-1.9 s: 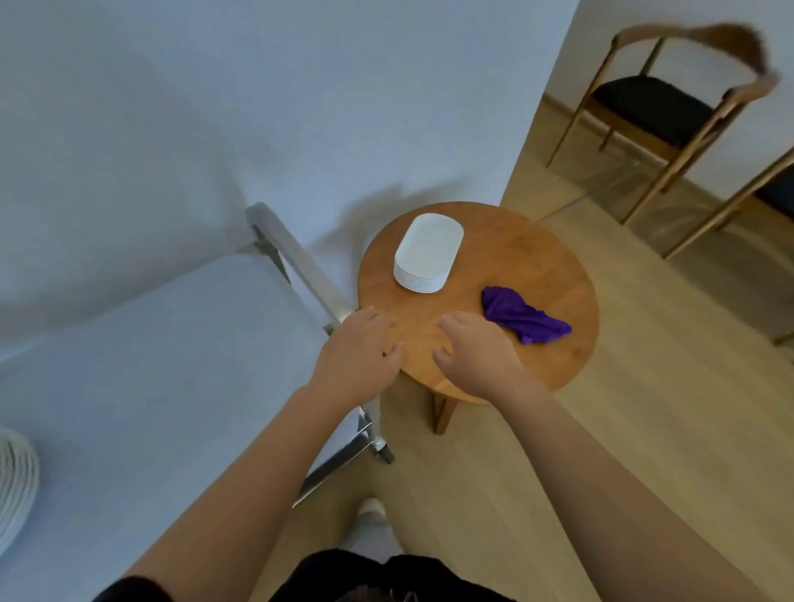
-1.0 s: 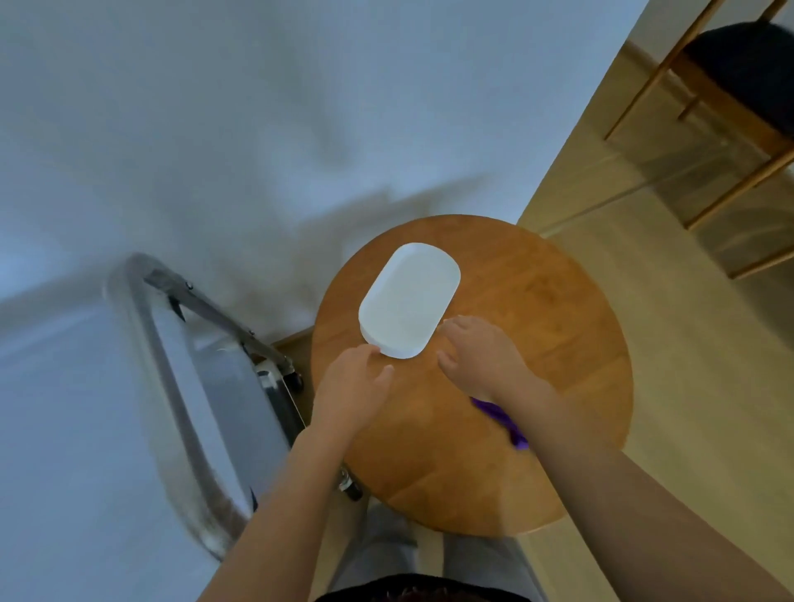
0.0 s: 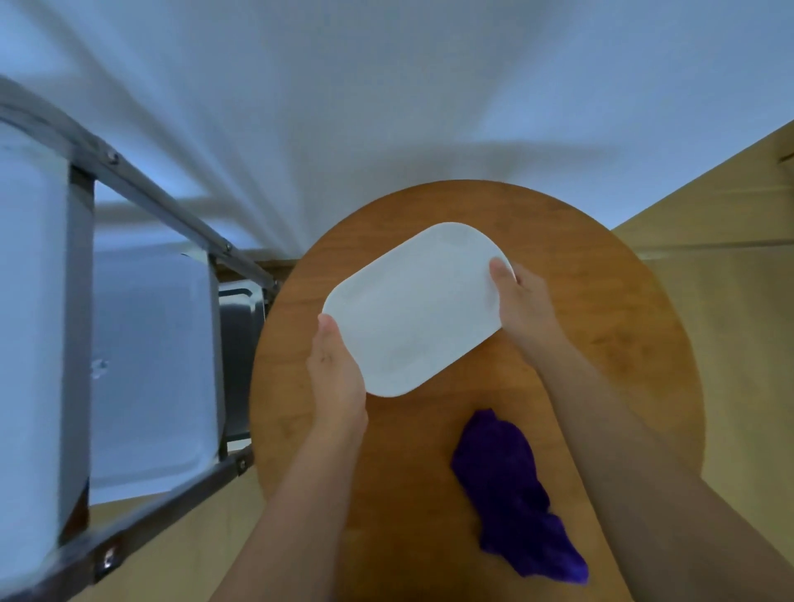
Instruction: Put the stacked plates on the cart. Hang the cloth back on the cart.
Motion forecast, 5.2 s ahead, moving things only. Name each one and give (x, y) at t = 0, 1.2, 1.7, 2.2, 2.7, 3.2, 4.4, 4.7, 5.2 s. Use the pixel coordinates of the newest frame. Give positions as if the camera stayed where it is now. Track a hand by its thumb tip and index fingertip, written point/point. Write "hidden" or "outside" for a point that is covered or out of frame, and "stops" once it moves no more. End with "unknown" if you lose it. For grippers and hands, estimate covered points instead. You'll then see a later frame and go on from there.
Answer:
stack of white oblong plates: (417, 309) outside outside outside outside stops
purple cloth: (511, 499) (511, 499) (511, 499) (511, 499) (511, 499) (511, 478) outside hidden hidden
left hand: (323, 314)/(337, 311) outside outside outside outside (474, 493)/(471, 473) unknown
right hand: (492, 255)/(477, 269) outside outside outside outside (504, 539)/(498, 517) outside unknown

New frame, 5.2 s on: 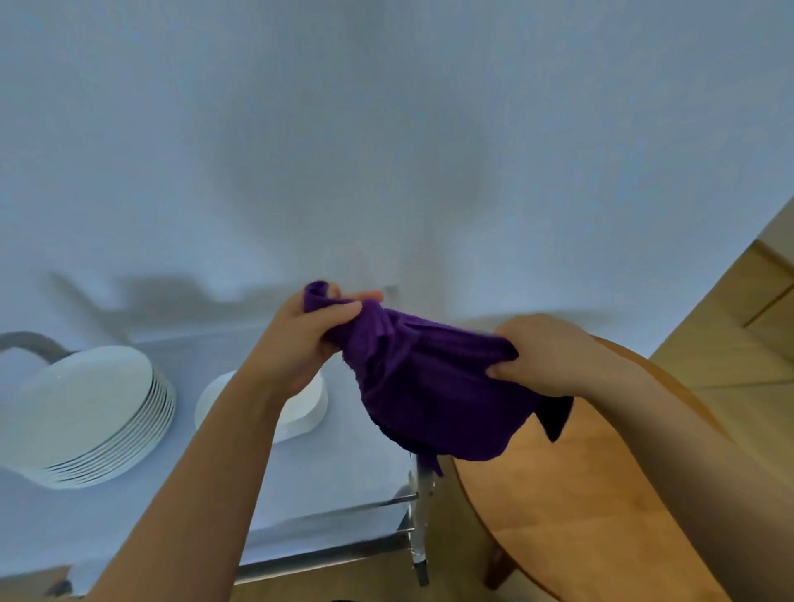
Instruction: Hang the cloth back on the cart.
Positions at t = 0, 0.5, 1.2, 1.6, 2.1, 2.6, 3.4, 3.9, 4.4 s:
purple cloth: (437, 385) (470, 387) (457, 408) (461, 397) (441, 412) (451, 434) (485, 388) (436, 348) (369, 376)
left hand: (361, 310)/(334, 305) (394, 332)/(382, 350) (447, 284)/(440, 322) (508, 347)/(499, 342) (466, 335)/(472, 330) (425, 402)/(434, 415) (482, 370)/(468, 326) (428, 338)/(432, 328) (331, 388)/(334, 376)
right hand: (478, 361)/(502, 364) (486, 301)/(532, 311) (488, 314)/(478, 316) (512, 351)/(509, 321) (464, 385)/(452, 347) (483, 370)/(506, 388) (582, 301)/(561, 286) (451, 264)/(428, 254) (339, 308)/(317, 301)

